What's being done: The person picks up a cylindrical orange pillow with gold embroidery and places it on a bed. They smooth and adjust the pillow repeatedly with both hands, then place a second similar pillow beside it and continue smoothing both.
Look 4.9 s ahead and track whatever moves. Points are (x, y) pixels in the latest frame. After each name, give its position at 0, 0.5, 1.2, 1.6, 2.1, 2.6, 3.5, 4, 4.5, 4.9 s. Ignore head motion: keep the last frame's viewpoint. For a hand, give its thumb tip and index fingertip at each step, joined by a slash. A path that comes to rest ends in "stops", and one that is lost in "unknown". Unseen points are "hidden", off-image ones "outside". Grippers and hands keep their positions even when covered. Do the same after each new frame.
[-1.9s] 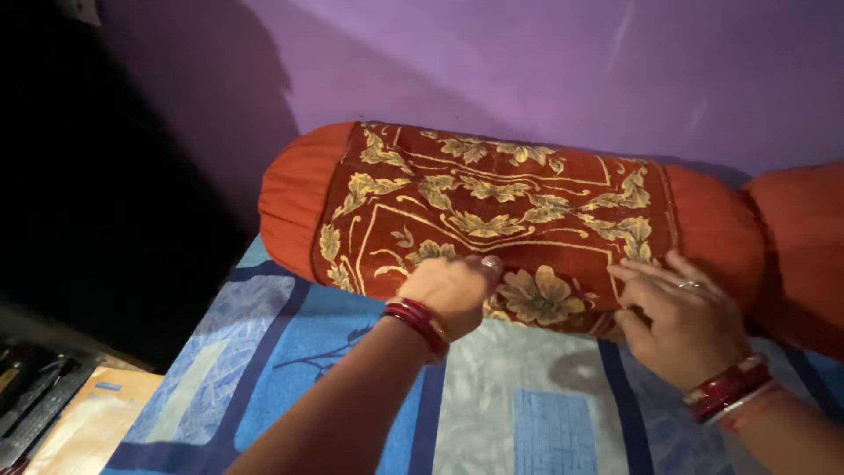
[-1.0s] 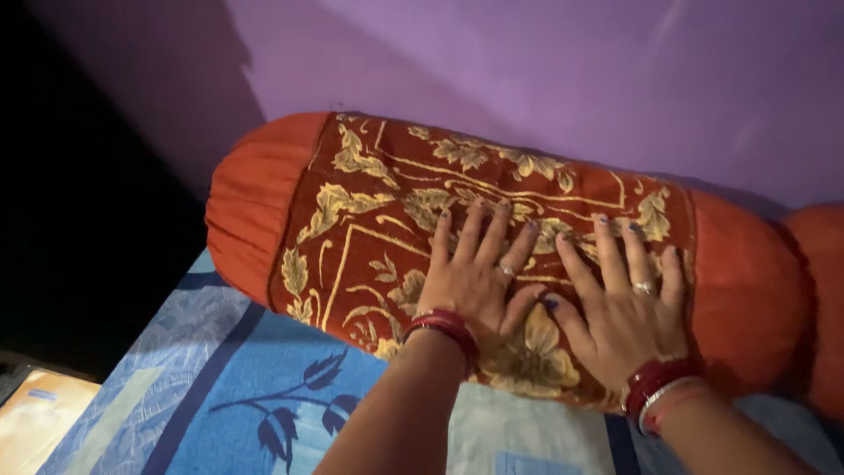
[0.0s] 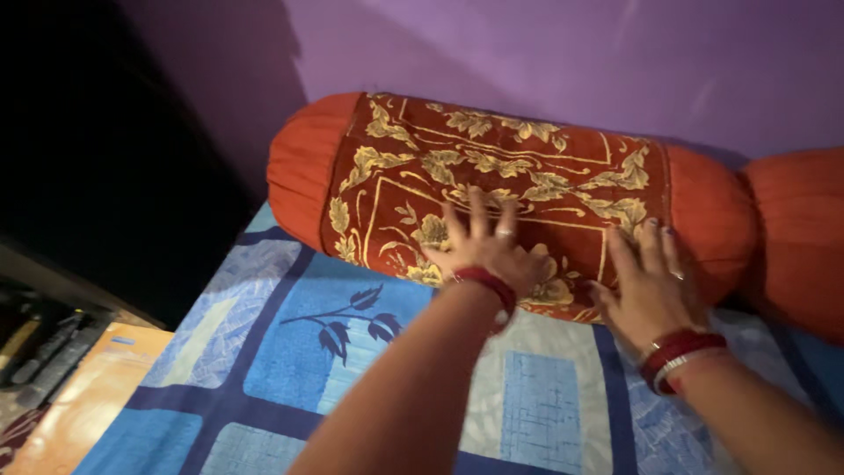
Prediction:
orange bolster pillow with gold embroidery: (508, 205) (497, 200) (528, 207) (530, 200) (521, 208) (508, 193) (522, 201) (576, 214) (590, 221) (594, 219)
orange bolster pillow with gold embroidery: (804, 244) (804, 244) outside outside outside outside stops
left hand: (548, 248)/(511, 197) (670, 282)/(685, 208) (805, 266)/(808, 193) (815, 300)/(806, 197) (798, 301)/(789, 204) (752, 284)/(771, 178) (562, 216)/(566, 182) (638, 202)/(638, 186) (648, 225)/(646, 177) (579, 278)/(568, 192)
right hand: (591, 282)/(605, 216) (705, 281)/(701, 216) (801, 297)/(793, 219) (810, 316)/(815, 227) outside/(821, 239) (766, 276)/(786, 187) (644, 238)/(638, 204) (726, 200)/(715, 173) (665, 228)/(677, 168) (634, 266)/(676, 180)

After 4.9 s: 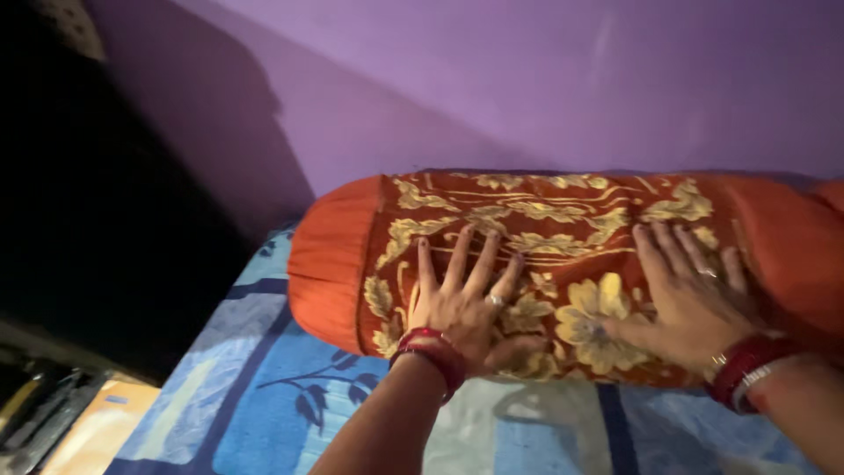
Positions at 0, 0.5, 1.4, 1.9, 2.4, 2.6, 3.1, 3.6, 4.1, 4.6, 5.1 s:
orange bolster pillow with gold embroidery: (554, 274) (568, 280) (545, 275) (534, 266) (568, 273) (555, 286) (564, 266) (530, 254) (553, 272) (509, 265) (523, 256)
orange bolster pillow with gold embroidery: (833, 211) (833, 211) (833, 211) (833, 211) (833, 211) (833, 211) (833, 211) (833, 211) (833, 211) (833, 211) outside
left hand: (536, 343)/(520, 250) (503, 366)/(522, 265) (494, 336)/(497, 258) (505, 288)/(481, 219) (487, 264)/(455, 198) (492, 283)/(463, 217) (435, 212)/(420, 167) (430, 227)/(410, 187) (509, 280)/(460, 232) (725, 276)/(703, 216) (807, 328)/(831, 224)
right hand: (604, 321)/(641, 227) (569, 358)/(567, 248) (615, 369)/(631, 277) (658, 321)/(665, 261) (490, 271)/(495, 217) (506, 288)/(504, 231) (518, 223)/(555, 219) (477, 247)/(477, 204) (542, 290)/(530, 231) (701, 272)/(697, 228) (824, 348)/outside

